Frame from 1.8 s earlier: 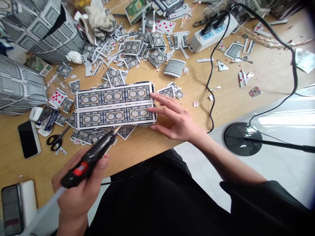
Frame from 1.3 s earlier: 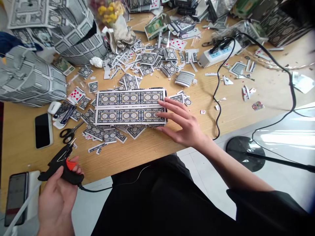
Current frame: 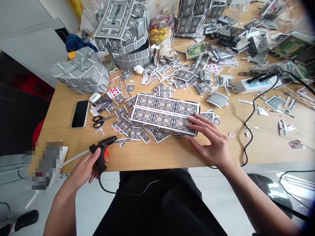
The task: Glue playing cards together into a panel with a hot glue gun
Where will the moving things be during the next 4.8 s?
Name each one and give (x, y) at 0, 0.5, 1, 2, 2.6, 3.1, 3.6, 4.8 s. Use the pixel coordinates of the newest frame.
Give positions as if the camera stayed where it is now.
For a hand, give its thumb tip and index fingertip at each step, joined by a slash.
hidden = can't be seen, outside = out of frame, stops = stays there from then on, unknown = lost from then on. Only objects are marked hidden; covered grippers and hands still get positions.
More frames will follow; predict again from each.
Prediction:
black hot glue gun with red trigger: (101, 151) (103, 146) (106, 144) stops
left hand: (103, 149)/(105, 161) (104, 147)/(95, 161) (182, 136)/(190, 128) (181, 134)/(188, 132) stops
right hand: (185, 137)/(186, 126) (186, 137)/(186, 126) (189, 138)/(189, 127) (192, 137)/(188, 131) stops

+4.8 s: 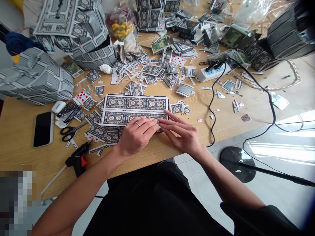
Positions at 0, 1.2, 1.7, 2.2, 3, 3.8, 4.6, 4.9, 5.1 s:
left hand: (154, 129)/(161, 127) (155, 129)/(159, 127) (155, 128)/(159, 127) (155, 129)/(160, 127) (154, 129)/(160, 127) (155, 129)/(160, 128) (144, 135)/(141, 140) (142, 146)/(134, 160) (135, 150)/(127, 167)
right hand: (165, 130)/(158, 128) (165, 130)/(159, 128) (165, 130)/(159, 128) (165, 130)/(159, 128) (165, 130)/(159, 128) (166, 130)/(159, 128) (162, 130)/(159, 127) (155, 130)/(153, 129) (156, 129)/(151, 131)

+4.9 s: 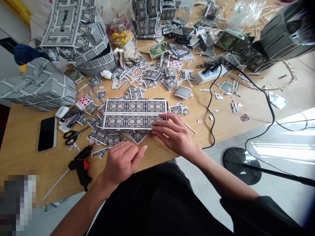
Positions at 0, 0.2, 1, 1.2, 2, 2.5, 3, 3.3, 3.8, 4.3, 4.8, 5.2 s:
black hot glue gun with red trigger: (80, 163) (80, 163) (80, 163) (80, 163) (80, 163) (81, 162) (64, 165) (85, 153) (97, 147) (99, 146) (99, 145) (106, 144)
left hand: (143, 148)/(135, 161) (136, 152)/(128, 169) (124, 151)/(125, 155) (146, 135)/(150, 132) (88, 159)/(86, 171) (91, 168)/(84, 180) (77, 171)/(78, 167) (94, 158)/(97, 154) (104, 149)/(109, 152) (108, 147)/(112, 150) (107, 148)/(108, 151) (114, 146)/(115, 150)
right hand: (155, 131)/(152, 131) (156, 131)/(151, 133) (164, 124)/(159, 121) (162, 131)/(157, 120) (164, 124)/(158, 126) (143, 123)/(135, 123) (142, 131)/(134, 121) (147, 130)/(140, 119) (149, 130)/(144, 120) (149, 130)/(144, 122) (162, 131)/(157, 119) (164, 130)/(159, 119)

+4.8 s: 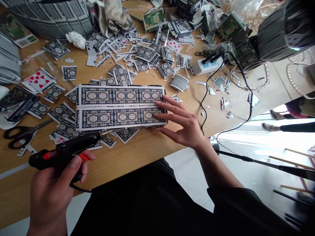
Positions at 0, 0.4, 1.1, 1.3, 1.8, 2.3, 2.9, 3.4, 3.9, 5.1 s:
black hot glue gun with red trigger: (68, 152) (81, 150) (124, 141) (133, 139) (138, 138) (140, 137) (138, 138) (140, 144) (148, 143) hidden
left hand: (81, 156)/(83, 158) (93, 152)/(94, 156) (133, 147)/(132, 145) (137, 147)/(138, 144) (141, 146)/(142, 142) (141, 145)/(145, 140) (139, 145)/(140, 140) (136, 148)/(137, 141) (137, 145)/(141, 140) unknown
right hand: (157, 129)/(153, 116) (159, 128)/(155, 116) (161, 128)/(155, 115) (162, 127)/(156, 115) (163, 127)/(157, 115) (162, 127)/(155, 116) (162, 127)/(154, 117) (163, 128)/(160, 114) stops

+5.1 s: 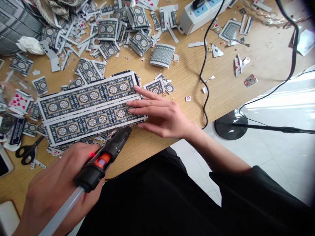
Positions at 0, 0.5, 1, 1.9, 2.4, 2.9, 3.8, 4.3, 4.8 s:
black hot glue gun with red trigger: hidden (105, 157) (103, 152) (19, 165) (44, 184) (49, 175) (45, 182) stops
right hand: (141, 126)/(126, 115) (142, 126)/(127, 115) (141, 127)/(127, 116) (138, 130)/(127, 117) (136, 130)/(125, 118) (136, 130)/(125, 117) (141, 128)/(131, 120) (143, 126)/(130, 126) (142, 128)/(132, 128)

